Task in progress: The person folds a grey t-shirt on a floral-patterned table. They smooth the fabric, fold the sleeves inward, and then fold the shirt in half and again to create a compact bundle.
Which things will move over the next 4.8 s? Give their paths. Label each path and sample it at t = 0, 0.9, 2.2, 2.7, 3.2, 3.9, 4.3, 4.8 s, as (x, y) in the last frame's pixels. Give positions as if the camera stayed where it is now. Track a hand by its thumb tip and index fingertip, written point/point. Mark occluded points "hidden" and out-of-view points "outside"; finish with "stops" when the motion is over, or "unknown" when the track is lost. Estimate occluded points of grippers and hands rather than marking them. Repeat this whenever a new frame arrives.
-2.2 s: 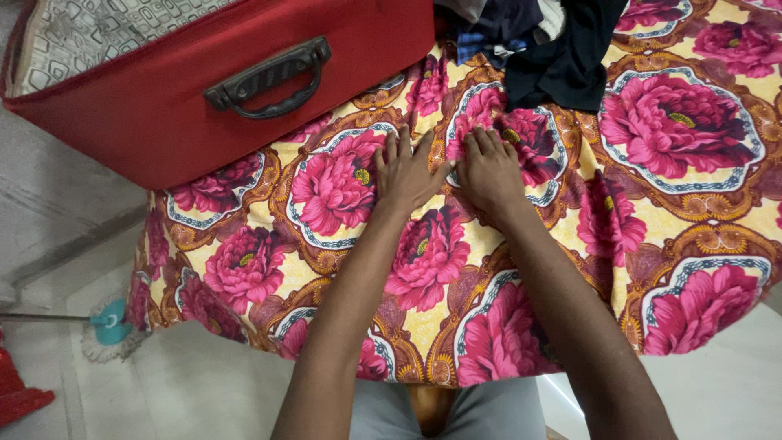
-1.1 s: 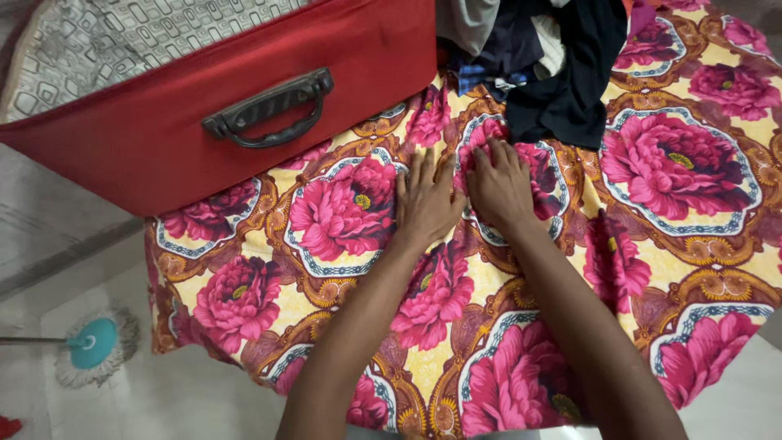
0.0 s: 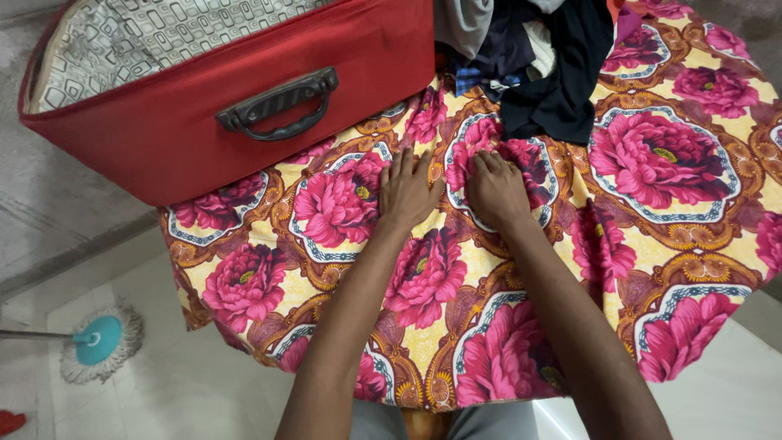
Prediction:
grey polo t-shirt: (464, 23) (464, 23) (488, 201) (472, 231) (464, 223) (465, 223) (463, 228) (454, 184)
black garment: (560, 86) (560, 86) (560, 86) (560, 86) (532, 82) stops
left hand: (442, 180)/(425, 149) (455, 174)/(438, 139) (505, 259)/(518, 254) (437, 185)/(413, 139) (426, 200)/(416, 169) (426, 192)/(411, 159) (421, 179)/(386, 149) (399, 120)/(345, 69)
right hand: (471, 175)/(476, 155) (508, 56)/(529, 30) (505, 131)/(534, 112) (475, 147)/(466, 153) (484, 114)/(501, 95) (502, 145)/(503, 133) (486, 202)/(496, 170) (510, 130)/(548, 84)

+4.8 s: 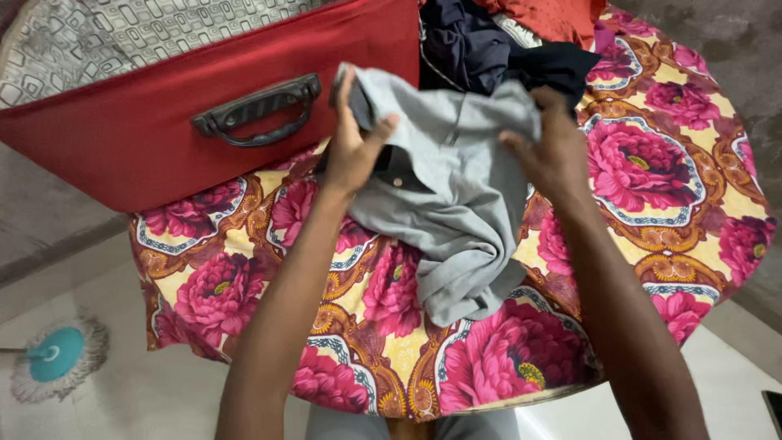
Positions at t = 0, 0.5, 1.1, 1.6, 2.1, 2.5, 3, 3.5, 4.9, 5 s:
grey polo t-shirt: (450, 186) (442, 217) (451, 232) stops
left hand: (396, 123)/(343, 72) (384, 166)/(358, 135) (403, 182)/(393, 146) (383, 192)/(370, 184) (410, 199)/(411, 184) (403, 181)/(403, 165) (420, 197)/(406, 179) (415, 186)/(400, 172) (416, 184)/(412, 176) (414, 184)/(410, 176)
right hand: (502, 135)/(538, 92) (486, 192)/(503, 145) (462, 182)/(470, 153) (440, 176)/(432, 172) (454, 170)/(446, 151) (452, 167)/(448, 158) (433, 183)/(436, 166) (428, 184)/(429, 176) stops

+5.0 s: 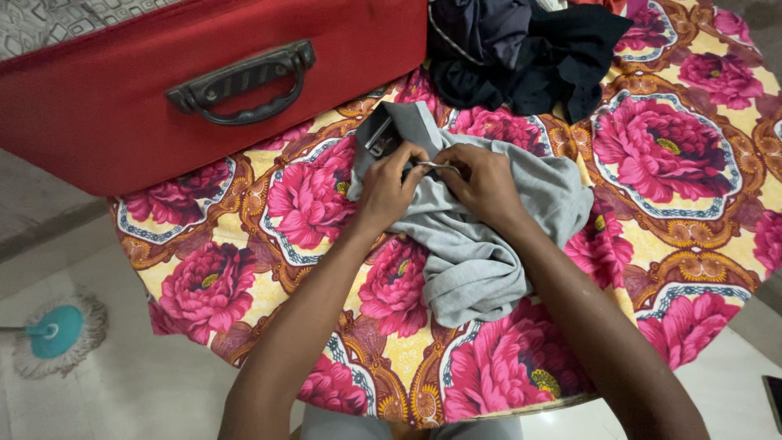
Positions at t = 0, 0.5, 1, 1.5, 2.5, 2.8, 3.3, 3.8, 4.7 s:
left hand: (425, 166)/(421, 157) (419, 170)/(412, 151) (424, 170)/(407, 139) (423, 166)/(402, 134) (427, 176)/(418, 151) (426, 176)/(410, 159) (425, 179)/(412, 150) (426, 183)/(434, 157) (425, 174)/(427, 160)
right hand: (441, 173)/(441, 161) (449, 186)/(430, 174) (437, 173)/(436, 160) (430, 177)/(437, 162) (446, 164)/(447, 159) (446, 172)/(442, 159) (434, 189)/(436, 168) (441, 174)/(439, 162) (439, 178)/(440, 165)

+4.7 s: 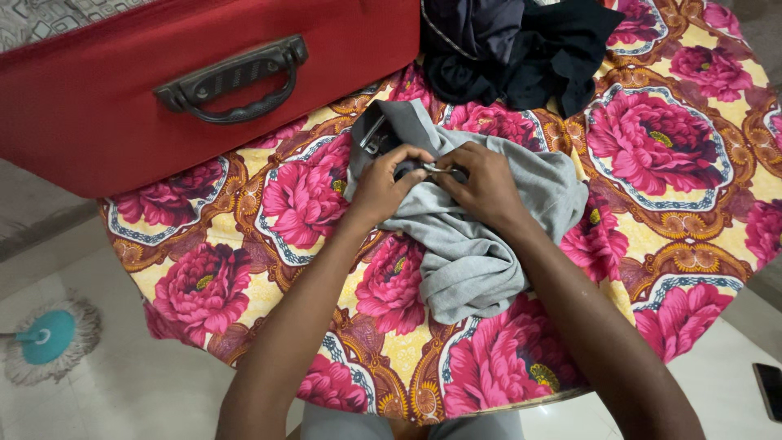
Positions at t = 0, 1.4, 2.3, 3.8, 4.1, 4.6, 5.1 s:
left hand: (424, 174)/(426, 160) (420, 171)/(415, 140) (416, 175)/(405, 138) (422, 181)/(408, 120) (417, 176)/(400, 131) (390, 142)/(364, 110) (430, 180)/(419, 167)
right hand: (438, 177)/(439, 165) (431, 182)/(432, 168) (427, 184)/(430, 173) (431, 176)/(436, 169) (434, 179)/(433, 169) (446, 161)/(447, 150) (447, 165)/(447, 157)

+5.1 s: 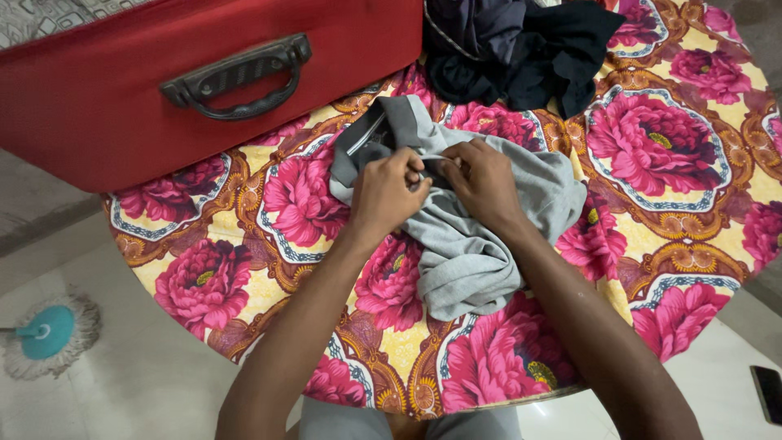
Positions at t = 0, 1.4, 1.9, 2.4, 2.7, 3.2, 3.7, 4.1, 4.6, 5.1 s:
left hand: (429, 180)/(417, 167) (427, 175)/(406, 162) (427, 172)/(412, 153) (423, 178)/(424, 159) (426, 179)/(423, 162) (426, 174)/(428, 159) (426, 166)/(427, 155) (428, 174)/(423, 158) (405, 152)/(396, 139) (399, 162)/(372, 133)
right hand: (445, 165)/(445, 157) (440, 176)/(438, 159) (434, 181)/(437, 163) (441, 179)/(440, 162) (444, 180)/(443, 163) (443, 181)/(441, 161) (442, 166)/(445, 156) (443, 165)/(442, 157) (440, 170)/(442, 155) (451, 175)/(446, 157)

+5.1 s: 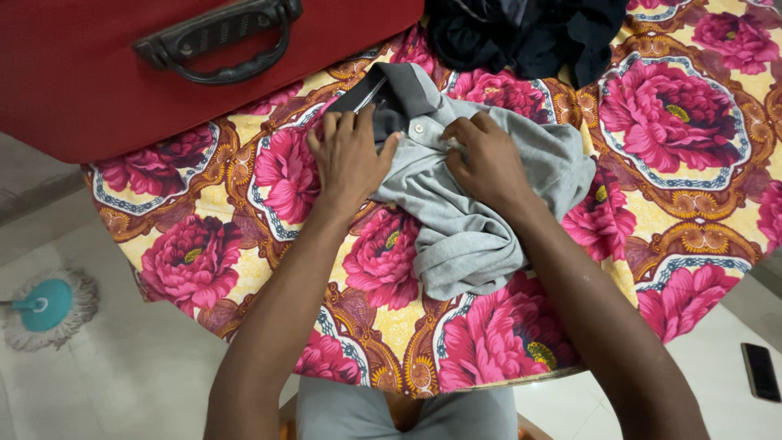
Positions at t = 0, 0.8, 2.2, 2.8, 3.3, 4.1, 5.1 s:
grey polo t-shirt: (459, 183) (458, 185) (459, 184) (474, 185) (468, 184) (474, 190) (460, 186)
left hand: (398, 140)/(370, 108) (418, 149)/(423, 123) (357, 114)/(339, 106) (384, 120)/(375, 72) (359, 99)/(366, 83) (414, 163)/(397, 103) (374, 58)/(366, 35)
right hand: (453, 154)/(448, 134) (429, 148)/(428, 114) (445, 133)/(456, 104) (469, 124)/(466, 96) (490, 103)/(479, 66) (523, 176)/(521, 108) (519, 129)/(531, 98)

